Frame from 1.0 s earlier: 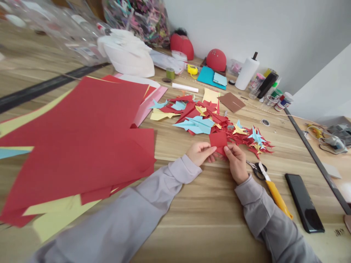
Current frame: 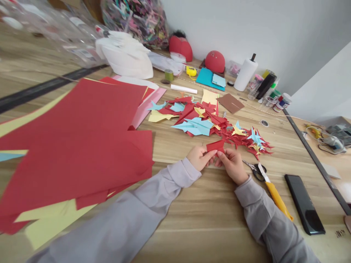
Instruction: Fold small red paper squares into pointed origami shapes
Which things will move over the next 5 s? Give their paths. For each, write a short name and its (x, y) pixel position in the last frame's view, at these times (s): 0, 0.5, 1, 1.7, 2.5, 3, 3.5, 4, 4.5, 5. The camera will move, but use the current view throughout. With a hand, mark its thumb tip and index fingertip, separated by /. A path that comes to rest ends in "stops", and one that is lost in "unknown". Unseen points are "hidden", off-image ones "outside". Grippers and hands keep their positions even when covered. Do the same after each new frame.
small red paper square: (216, 147) (215, 146) (216, 149) (212, 147) (213, 152) (211, 148) (209, 153) (211, 149) (210, 145) (214, 142)
left hand: (218, 151)/(214, 161) (219, 150)/(215, 160) (218, 150)/(213, 163) (217, 150)/(214, 158) (217, 155)/(217, 155) (216, 151)/(209, 154) (216, 154)/(205, 155) (216, 153)/(215, 156) (215, 150)/(210, 149) (215, 149)/(210, 154)
right hand: (218, 152)/(217, 159) (218, 152)/(217, 158) (215, 155)/(216, 158) (215, 154)/(223, 159) (216, 154)/(219, 162) (217, 154)/(226, 160) (217, 155)/(221, 154) (216, 155)/(218, 159) (217, 153)/(225, 160) (217, 154)/(219, 157)

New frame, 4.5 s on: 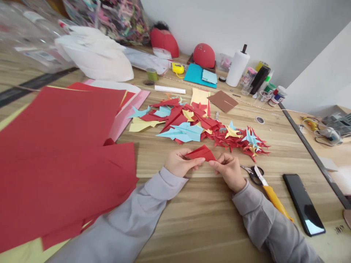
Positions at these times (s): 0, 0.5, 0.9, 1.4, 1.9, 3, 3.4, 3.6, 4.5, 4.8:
small red paper square: (201, 153) (205, 150) (208, 160) (208, 159) (205, 156) (199, 145) (207, 158) (206, 156) (202, 151) (206, 152)
left hand: (207, 159)/(202, 158) (207, 158)/(201, 163) (208, 166)/(206, 167) (210, 166)/(206, 169) (207, 164)/(203, 166) (204, 153)/(199, 158) (208, 167)/(209, 163) (208, 168)/(207, 164) (208, 163)/(203, 162) (210, 164)/(202, 166)
right hand: (209, 162)/(219, 168) (209, 163)/(212, 165) (205, 170)/(204, 172) (207, 171)/(207, 169) (206, 168)/(214, 170) (218, 156)/(226, 163) (207, 165)/(209, 170) (207, 165)/(208, 168) (214, 158)/(222, 166) (213, 160)/(213, 161)

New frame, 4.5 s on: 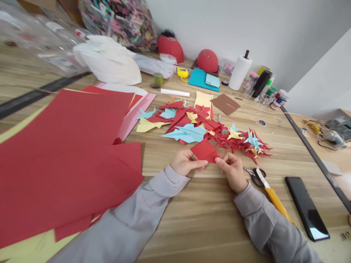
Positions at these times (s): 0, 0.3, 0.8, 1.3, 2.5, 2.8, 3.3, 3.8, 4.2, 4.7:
small red paper square: (205, 151) (208, 152) (208, 160) (209, 158) (212, 153) (212, 153) (212, 155) (213, 154) (213, 154) (210, 155)
left hand: (210, 163)/(205, 162) (213, 164)/(205, 166) (205, 157)/(209, 152) (205, 155)/(203, 141) (212, 160)/(211, 156) (214, 165)/(211, 158) (213, 165)/(210, 159) (211, 169)/(209, 153) (211, 163)/(209, 154) (215, 166)/(214, 172)
right hand: (216, 159)/(224, 166) (215, 160)/(215, 161) (218, 160)/(221, 149) (218, 167)/(210, 162) (215, 160)/(220, 160) (214, 161)/(221, 157) (213, 161)/(216, 160) (215, 159)/(218, 159) (215, 159)/(218, 158) (212, 164)/(216, 162)

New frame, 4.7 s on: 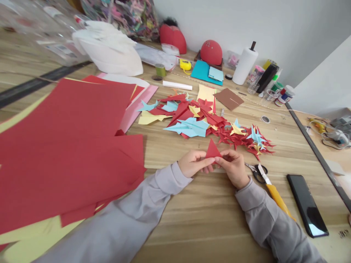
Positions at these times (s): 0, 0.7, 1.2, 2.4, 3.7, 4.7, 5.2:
left hand: (218, 160)/(216, 167) (214, 154)/(211, 162) (215, 157)/(212, 163) (215, 156)/(210, 159) (216, 159)/(199, 162) (217, 161)/(207, 164) (215, 157)/(209, 160)
right hand: (215, 159)/(218, 157) (213, 156)/(216, 166) (213, 156)/(218, 166) (215, 156)/(225, 162) (214, 158)/(221, 164) (214, 159)/(216, 163) (214, 158)/(218, 162)

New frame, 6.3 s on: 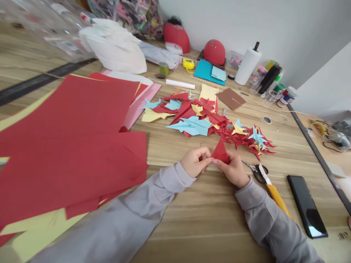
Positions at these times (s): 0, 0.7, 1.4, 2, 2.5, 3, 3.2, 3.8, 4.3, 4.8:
small red paper square: (220, 153) (214, 142) (214, 142) (217, 153) (218, 154) (218, 154) (218, 153) (218, 153) (217, 151) (218, 154)
left hand: (215, 159)/(209, 162) (213, 149)/(204, 153) (214, 149)/(209, 141) (218, 161)/(216, 145) (219, 162)/(218, 149) (218, 162)/(217, 148) (218, 160)/(217, 148) (218, 159)/(217, 148) (217, 158)/(215, 146) (218, 166)/(219, 144)
right hand: (213, 160)/(215, 161) (221, 152)/(228, 159) (220, 154)/(224, 161) (219, 157)/(220, 167) (223, 154)/(220, 164) (220, 155)/(219, 164) (221, 155)/(218, 164) (222, 154)/(218, 161) (221, 154)/(218, 156) (218, 157)/(218, 152)

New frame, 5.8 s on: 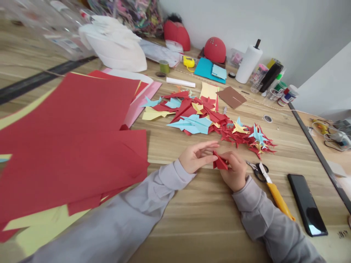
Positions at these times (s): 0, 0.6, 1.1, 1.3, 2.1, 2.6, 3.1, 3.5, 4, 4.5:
small red paper square: (220, 161) (219, 161) (215, 155) (217, 155) (212, 159) (212, 157) (215, 155) (215, 155) (218, 155) (219, 154)
left hand: (218, 158)/(220, 144) (223, 164)/(221, 151) (218, 157)/(217, 146) (217, 152)/(217, 145) (216, 150)/(217, 150) (213, 147)/(217, 149) (218, 152)/(216, 149) (218, 159)/(217, 152) (220, 163)/(219, 151) (220, 165)/(220, 151)
right hand: (219, 160)/(216, 158) (219, 158)/(222, 158) (221, 156)/(219, 157) (223, 156)/(222, 162) (221, 159)/(218, 157) (221, 156)/(219, 158) (222, 154)/(220, 158) (222, 152)/(220, 155) (225, 149)/(224, 154) (228, 148)/(227, 149)

